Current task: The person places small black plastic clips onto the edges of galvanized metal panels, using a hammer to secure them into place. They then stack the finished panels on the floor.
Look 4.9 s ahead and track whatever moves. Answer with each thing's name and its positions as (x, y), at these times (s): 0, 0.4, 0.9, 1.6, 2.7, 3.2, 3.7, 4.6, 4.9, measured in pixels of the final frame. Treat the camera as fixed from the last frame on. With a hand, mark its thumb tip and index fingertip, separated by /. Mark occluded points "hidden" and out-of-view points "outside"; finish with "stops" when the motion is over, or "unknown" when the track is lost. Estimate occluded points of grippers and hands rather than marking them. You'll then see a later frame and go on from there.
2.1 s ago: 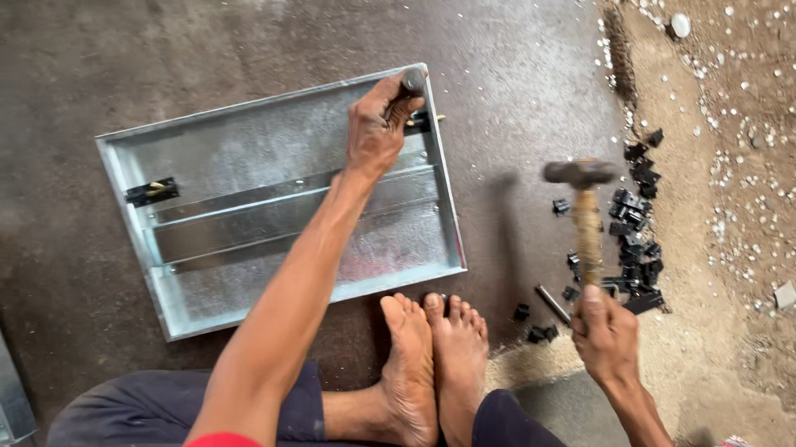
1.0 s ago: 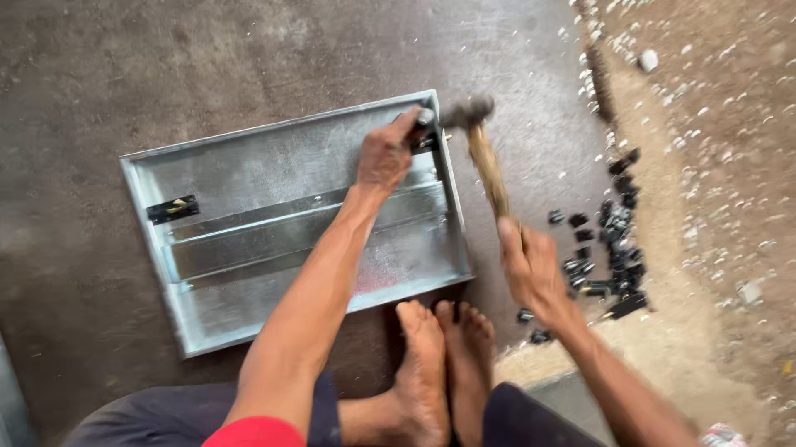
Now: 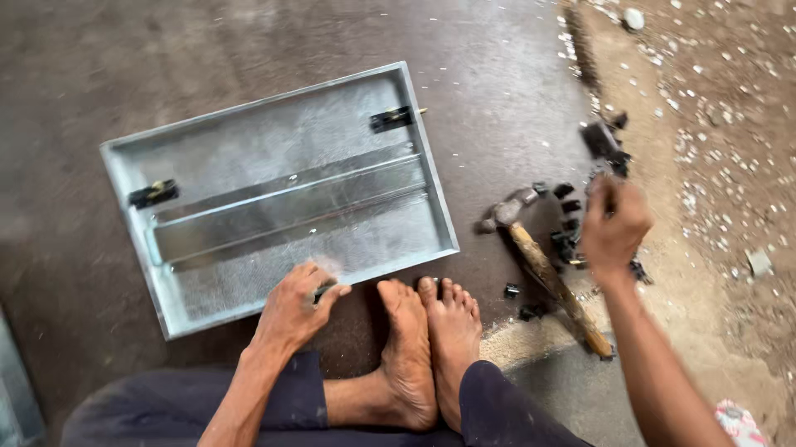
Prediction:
galvanized metal panel: (284, 202) (247, 157) (293, 209) (307, 203) (312, 208) (313, 209) (314, 204) (316, 204) (315, 213)
wooden-handled hammer: (537, 263) (537, 263) (493, 255) (394, 163) (415, 162) (429, 139) (450, 140) (593, 130) (514, 202)
left hand: (350, 289)/(337, 282) (260, 180)/(239, 189) (365, 284)/(351, 286) (385, 114)/(352, 70) (388, 125)/(353, 87) (388, 125)/(353, 109) (388, 125)/(355, 71) (388, 120)/(356, 83) (384, 116)/(363, 81)
right hand: (591, 183)/(595, 178) (387, 150)/(386, 135) (543, 278)/(567, 264) (475, 223)/(482, 236) (473, 218)/(486, 242) (470, 219)/(474, 236) (470, 216)/(476, 230) (498, 194)/(494, 189) (515, 247)/(518, 258)

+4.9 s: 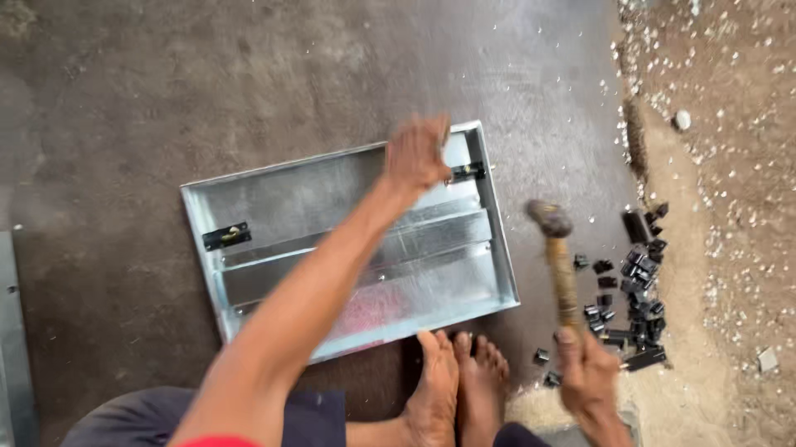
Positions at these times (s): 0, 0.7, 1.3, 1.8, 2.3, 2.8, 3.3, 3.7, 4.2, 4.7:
galvanized metal panel: (356, 242) (313, 223) outside outside hidden hidden hidden hidden hidden hidden
wooden-handled hammer: (562, 273) (517, 213) stops
bunch of black clips: (638, 286) (638, 286) (638, 286) (638, 286) (638, 286) (638, 286) (638, 286) (599, 229) (604, 215) (605, 209)
left hand: (449, 156)/(437, 116) (387, 347)/(387, 339) outside outside (67, 264)/(40, 223) (471, 256)/(479, 239) (460, 275)/(479, 253) (535, 207)/(541, 191) (542, 208)/(545, 204) (528, 193)/(533, 190)
right hand: (560, 320)/(553, 328) (435, 314)/(442, 286) (286, 301)/(276, 295) (268, 358)/(256, 345) (362, 359)/(354, 343) (504, 287)/(497, 275) (554, 273)/(560, 255) (578, 187)/(577, 173) (585, 166)/(586, 158) (564, 209)/(581, 196)

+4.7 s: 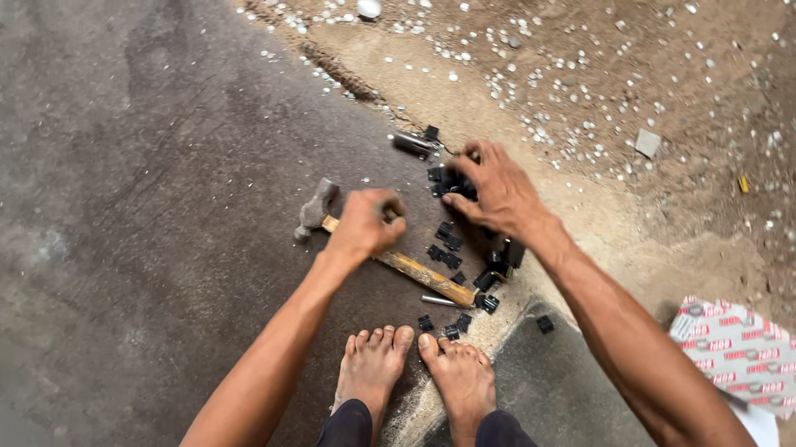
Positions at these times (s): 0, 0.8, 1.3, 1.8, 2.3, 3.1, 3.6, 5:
bunch of black clips: (460, 205) (490, 223) (488, 243) (507, 257) (516, 247) (600, 280) (678, 275) (678, 275)
left hand: (403, 219)/(405, 212) (448, 132)/(446, 130) (430, 185)/(425, 161) (421, 213)/(419, 202) (435, 213)/(438, 191) (565, 294)/(568, 252) (499, 273)/(496, 240) (447, 323)/(440, 296)
right hand: (449, 202)/(458, 171) (495, 238)/(508, 205) (455, 260)/(475, 231) (481, 289)/(491, 263) (467, 274)/(475, 250) (580, 253)/(556, 253) (576, 263)/(586, 250) (472, 312)/(477, 262)

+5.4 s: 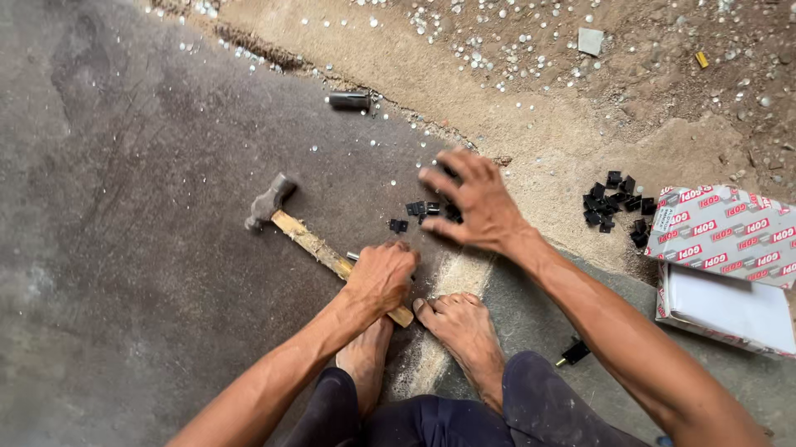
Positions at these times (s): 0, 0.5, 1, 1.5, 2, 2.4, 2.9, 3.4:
bunch of black clips: (616, 202) (616, 202) (616, 202) (616, 202) (616, 202) (616, 202) (603, 229) (615, 251)
left hand: (401, 272)/(409, 258) (419, 234)/(418, 204) (409, 231)/(424, 211) (413, 233)/(421, 218) (449, 260)/(448, 211) (449, 249)/(457, 239) (425, 240)/(425, 225) (399, 251)/(407, 243)
right hand: (434, 224)/(436, 180) (452, 251)/(457, 223) (466, 248)/(450, 231) (554, 220)/(553, 204) (495, 256)/(493, 241) (531, 255)/(530, 250) (605, 226)/(595, 229) (447, 263)/(436, 237)

